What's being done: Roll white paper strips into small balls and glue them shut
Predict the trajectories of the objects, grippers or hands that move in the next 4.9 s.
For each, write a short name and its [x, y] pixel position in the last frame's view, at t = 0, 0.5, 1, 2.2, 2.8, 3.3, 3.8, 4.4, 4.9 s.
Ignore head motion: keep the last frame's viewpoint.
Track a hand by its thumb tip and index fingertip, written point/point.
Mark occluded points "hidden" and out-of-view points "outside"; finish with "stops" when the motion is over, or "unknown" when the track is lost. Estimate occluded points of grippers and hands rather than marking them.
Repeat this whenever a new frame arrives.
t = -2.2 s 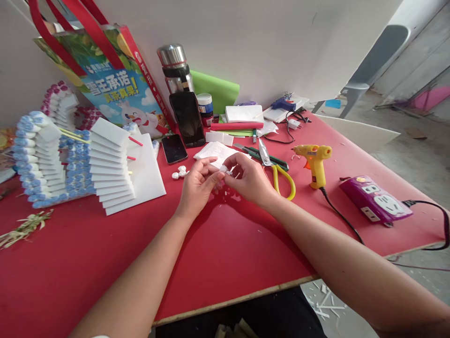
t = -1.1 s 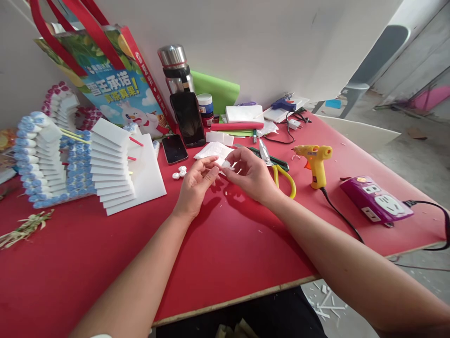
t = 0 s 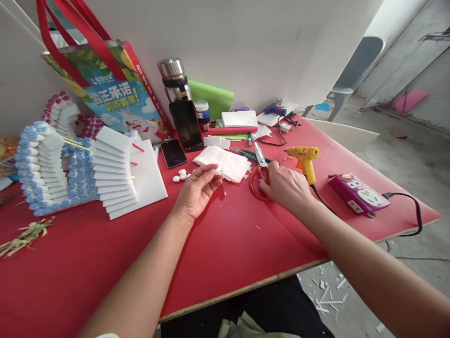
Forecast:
small white paper ball: [218, 170] [218, 169] [223, 172] [224, 173] [225, 174] [227, 177] stops
scissors with red and yellow handles: [264, 169] [271, 171] [248, 188] [250, 189] [257, 185] [253, 189] [254, 190] [267, 174] [271, 173]
left hand: [216, 172]/[216, 167] [217, 171]/[216, 164] [221, 175]/[220, 170] [226, 176]/[225, 171] [221, 175]/[223, 172] [224, 178]/[226, 176] [224, 178]/[224, 177] [227, 181]/[229, 173] [235, 182]/[234, 174]
right hand: [264, 178]/[271, 174] [263, 186]/[269, 165] [239, 203]/[247, 183] [241, 202]/[247, 185] [245, 202]/[252, 178] [244, 204]/[250, 184] [245, 204]/[250, 185] [264, 181]/[267, 171] [237, 171]/[243, 176]

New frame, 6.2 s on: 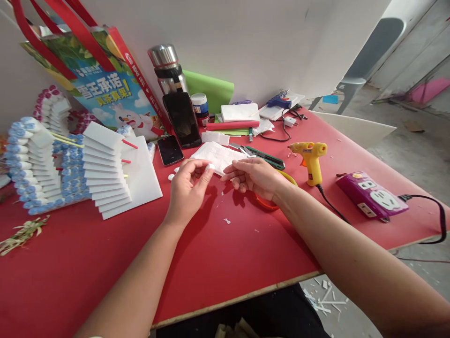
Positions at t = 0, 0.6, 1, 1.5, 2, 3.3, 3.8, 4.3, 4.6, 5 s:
small white paper ball: [211, 167] [193, 161] [188, 159] [182, 181] hidden [179, 183] stops
left hand: [213, 170]/[212, 166] [192, 155]/[202, 166] [190, 157]/[190, 161] [186, 181]/[185, 182] [161, 139]/[208, 146] [167, 154]/[225, 160] [182, 154]/[196, 170] [228, 183]/[230, 171] [216, 175]/[219, 176] [208, 169]/[209, 174]
right hand: [232, 163]/[228, 172] [226, 163]/[238, 174] [229, 168]/[232, 174] [226, 168]/[233, 174] [226, 170]/[227, 176] [215, 193]/[214, 185] [223, 175]/[223, 178] [223, 177]/[225, 182] [227, 184]/[216, 179] [230, 180]/[215, 172]

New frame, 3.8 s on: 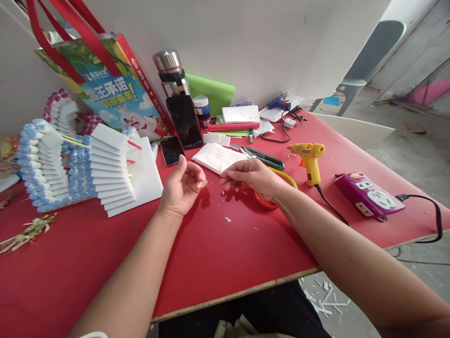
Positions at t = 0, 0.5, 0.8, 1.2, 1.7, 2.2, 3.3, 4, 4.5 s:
white tissue paper strip: hidden hidden hidden hidden [219, 160] [219, 160] [239, 202] [240, 191] [241, 188]
left hand: [185, 155]/[198, 170] [229, 182]/[231, 171] [217, 175]/[220, 176] [210, 169]/[210, 174] [197, 164]/[202, 176] [215, 171]/[210, 185] [225, 182]/[219, 162] [216, 176]/[220, 170] [210, 180]/[218, 175]
right hand: [224, 174]/[224, 178] [223, 176]/[226, 182] [228, 183]/[217, 179] [230, 180]/[216, 172] [233, 168]/[236, 170] [229, 177]/[235, 177] [223, 186]/[230, 190] [232, 175]/[223, 167] [235, 174]/[230, 174]

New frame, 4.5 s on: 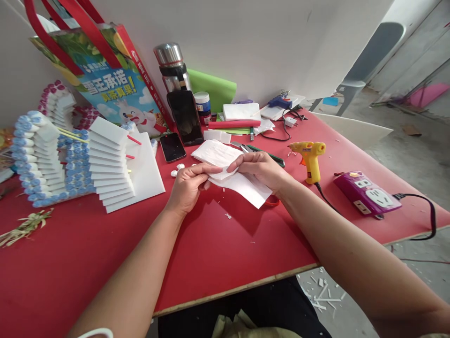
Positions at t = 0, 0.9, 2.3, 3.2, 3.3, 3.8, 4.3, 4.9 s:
white tissue paper strip: [242, 185] [243, 188] [239, 185] [250, 200] [250, 200] [252, 216] [219, 262] [211, 273]
left hand: [211, 177]/[220, 171] [220, 171]/[221, 185] [221, 175]/[221, 188] [223, 187]/[225, 198] [223, 187]/[225, 198] [222, 195]/[231, 205] [196, 203]/[207, 216] [193, 205]/[203, 220]
right hand: [236, 171]/[231, 171] [238, 159]/[235, 162] [238, 179]/[227, 180] [239, 162]/[240, 161] [239, 163]/[240, 162] [240, 150]/[248, 165] [208, 215]/[195, 191] [193, 218]/[189, 193]

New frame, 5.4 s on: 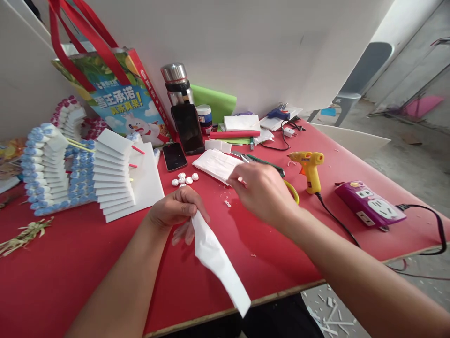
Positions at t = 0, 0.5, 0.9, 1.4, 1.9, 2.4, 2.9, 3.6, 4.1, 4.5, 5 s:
white tissue paper strip: [218, 260] [245, 229] [248, 211] [247, 209] [251, 201] [251, 203] [256, 205] [262, 216] [259, 217] [252, 216] [219, 192]
left hand: [197, 210]/[199, 218] [213, 200]/[218, 211] [214, 194]/[218, 204] [225, 192]/[223, 196] [222, 189]/[222, 183] [222, 187]/[221, 189] [215, 185]/[222, 186] [224, 188]/[219, 201] [222, 195]/[218, 203] [221, 188]/[221, 199] [219, 187]/[214, 198]
right hand: [235, 182]/[233, 189] [226, 177]/[226, 180] [224, 172]/[224, 180] [213, 193]/[220, 208] [220, 184]/[221, 198] [219, 187]/[222, 198] [223, 186]/[229, 191] [224, 191]/[229, 197] [228, 193]/[234, 199] [226, 188]/[234, 196] [224, 190]/[229, 197]

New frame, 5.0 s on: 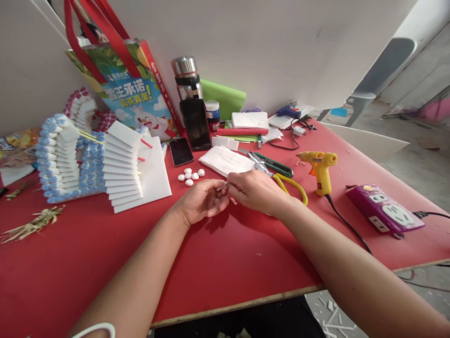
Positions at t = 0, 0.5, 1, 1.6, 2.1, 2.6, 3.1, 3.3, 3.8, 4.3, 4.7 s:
white tissue paper strip: [226, 188] [258, 214] [249, 202] [253, 202] [254, 206] [253, 207] [251, 208] [250, 207] [251, 204] [250, 204] [253, 209]
left hand: [226, 183]/[221, 194] [230, 182]/[225, 194] [225, 180]/[222, 191] [227, 182]/[224, 192] [225, 177]/[226, 190] [228, 180]/[224, 192] [219, 188]/[229, 187] [221, 187]/[234, 174] [217, 190]/[232, 162] [230, 175]/[238, 172] [229, 180]/[230, 190]
right hand: [231, 186]/[235, 193] [235, 185]/[235, 187] [230, 183]/[232, 184] [231, 181]/[233, 183] [230, 182]/[231, 183] [234, 185]/[236, 186] [230, 186]/[232, 190] [228, 184]/[230, 189] [229, 182]/[234, 186] [231, 180]/[235, 179] [233, 180]/[235, 184]

